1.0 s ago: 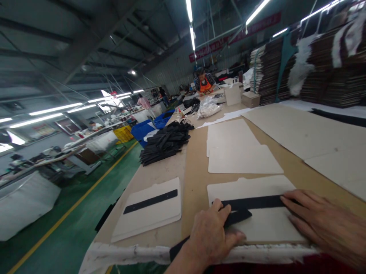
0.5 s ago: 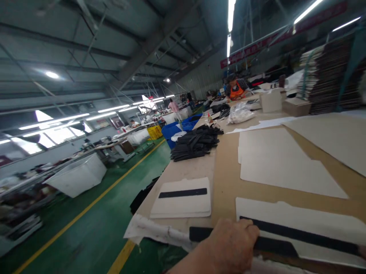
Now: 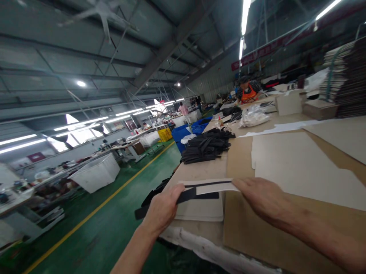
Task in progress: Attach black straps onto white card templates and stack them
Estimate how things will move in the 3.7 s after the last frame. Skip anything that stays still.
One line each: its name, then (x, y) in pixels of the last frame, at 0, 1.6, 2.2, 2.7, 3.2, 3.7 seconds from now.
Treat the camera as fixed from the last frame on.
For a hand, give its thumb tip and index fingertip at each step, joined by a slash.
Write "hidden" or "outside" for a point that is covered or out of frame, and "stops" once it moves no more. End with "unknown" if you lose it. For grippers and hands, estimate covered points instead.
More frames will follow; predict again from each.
white card template: (209, 186) (194, 198) stops
black strap: (207, 183) (196, 195) stops
white card template: (306, 183) (316, 245) (318, 241) stops
black strap: hidden hidden hidden outside (308, 239) (307, 236)
black strap: (180, 198) (278, 244) (304, 255) (257, 252) (244, 214) (244, 210)
left hand: (173, 200)/(186, 189) (285, 260)/(285, 264) (324, 264)/outside (266, 266)/outside (253, 221)/(250, 221) (255, 217)/(250, 219)

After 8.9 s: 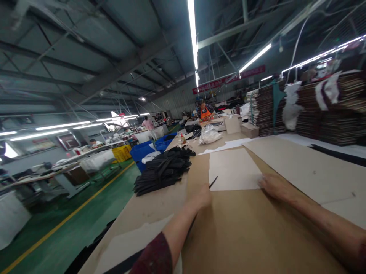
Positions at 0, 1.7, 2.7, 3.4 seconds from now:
white card template: (236, 175) outside stops
black strap: (212, 184) outside outside (263, 273)
left hand: (209, 193)/(211, 190) outside outside (219, 268)/(215, 266)
right hand: (259, 179)/(260, 180) outside unknown

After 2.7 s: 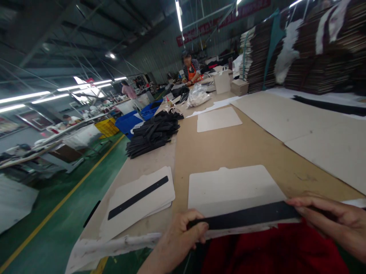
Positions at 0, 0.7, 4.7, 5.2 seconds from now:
white card template: (236, 195) (236, 195) (234, 197) (230, 203)
black strap: (243, 217) (230, 189) (231, 191) (231, 202)
left hand: (206, 225)/(208, 234) (199, 191)/(198, 192) (210, 204)/(213, 192) (212, 232)/(210, 216)

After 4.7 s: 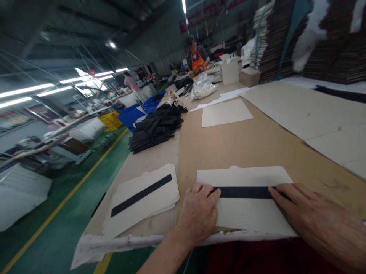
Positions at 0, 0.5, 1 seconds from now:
white card template: (246, 199) (242, 208) (170, 176)
black strap: (243, 193) (244, 206) (168, 170)
left hand: (218, 205)/(222, 193) (222, 238)/(219, 220) (126, 198)/(144, 183)

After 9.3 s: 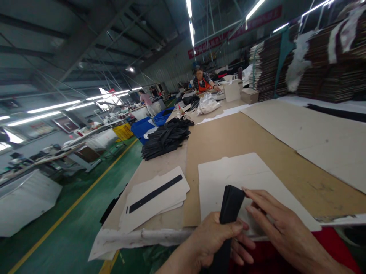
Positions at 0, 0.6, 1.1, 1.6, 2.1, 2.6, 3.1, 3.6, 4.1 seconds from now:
bundle of black straps: (228, 221) (234, 227) (198, 220) (188, 207) (194, 194) stops
black strap: hidden (248, 213) (255, 227) (250, 219) (239, 198) stops
left hand: (247, 227)/(248, 230) (259, 235)/(255, 236) (215, 232)/(211, 236) (209, 216)/(202, 224) (208, 200)/(202, 201) stops
right hand: (250, 206)/(239, 193) (253, 209)/(250, 212) (306, 216)/(296, 211) (296, 211)/(297, 218) (276, 186)/(280, 192) (277, 185)/(281, 191) (278, 187)/(280, 193) stops

